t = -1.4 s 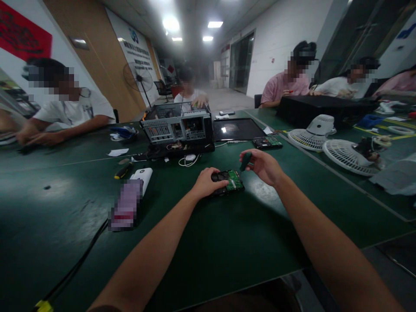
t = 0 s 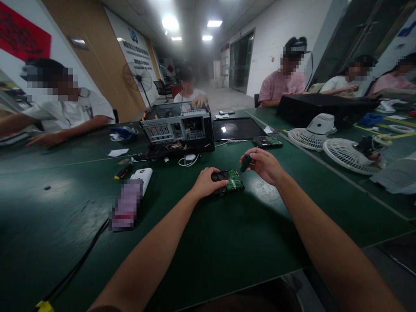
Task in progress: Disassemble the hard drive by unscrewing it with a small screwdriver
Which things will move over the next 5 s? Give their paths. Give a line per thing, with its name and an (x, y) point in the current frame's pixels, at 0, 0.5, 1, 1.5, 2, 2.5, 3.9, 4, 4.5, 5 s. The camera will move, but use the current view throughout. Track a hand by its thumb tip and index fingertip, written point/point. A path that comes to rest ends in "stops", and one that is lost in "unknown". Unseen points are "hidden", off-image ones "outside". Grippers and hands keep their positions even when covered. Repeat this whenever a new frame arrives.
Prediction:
small green-handled screwdriver: (246, 164) (244, 163) (244, 163) (245, 164) (246, 164) (245, 164) (282, 150) (280, 157) (270, 164) (259, 164)
right hand: (250, 155)/(247, 154) (250, 154)/(246, 154) (250, 154)/(245, 154) (248, 155)/(244, 155) (248, 155)/(245, 154) (248, 156)/(245, 155) (276, 153)/(277, 148) (275, 160)/(275, 155) (268, 165)/(268, 165) (253, 166)/(252, 166)

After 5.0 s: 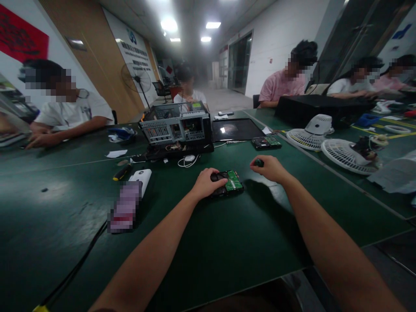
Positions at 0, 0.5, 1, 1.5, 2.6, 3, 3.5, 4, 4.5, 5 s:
small green-handled screwdriver: (258, 164) (243, 178) (246, 173) (243, 178) (243, 178) (246, 173) (242, 178) (243, 179) (243, 178) (249, 178)
right hand: (252, 167)/(251, 166) (238, 186)/(236, 185) (241, 181)/(239, 180) (240, 186)/(238, 185) (239, 186)/(239, 186) (241, 180)/(242, 180) (239, 186)/(238, 186) (238, 185)/(239, 185) (238, 186)/(238, 186) (242, 189)/(246, 186)

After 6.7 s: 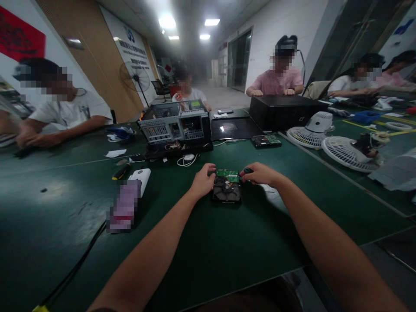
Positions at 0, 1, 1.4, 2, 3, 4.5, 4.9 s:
small green-handled screwdriver: (248, 171) (248, 153) (244, 155) (241, 156) stops
left hand: (214, 173)/(214, 165) (219, 175)/(219, 170) (220, 175)/(222, 172) (221, 176)/(223, 172) (220, 176)/(219, 170) stops
right hand: (243, 179)/(240, 177) (246, 154)/(250, 142) (241, 156)/(246, 145) (241, 159)/(242, 145) (240, 157)/(243, 147) stops

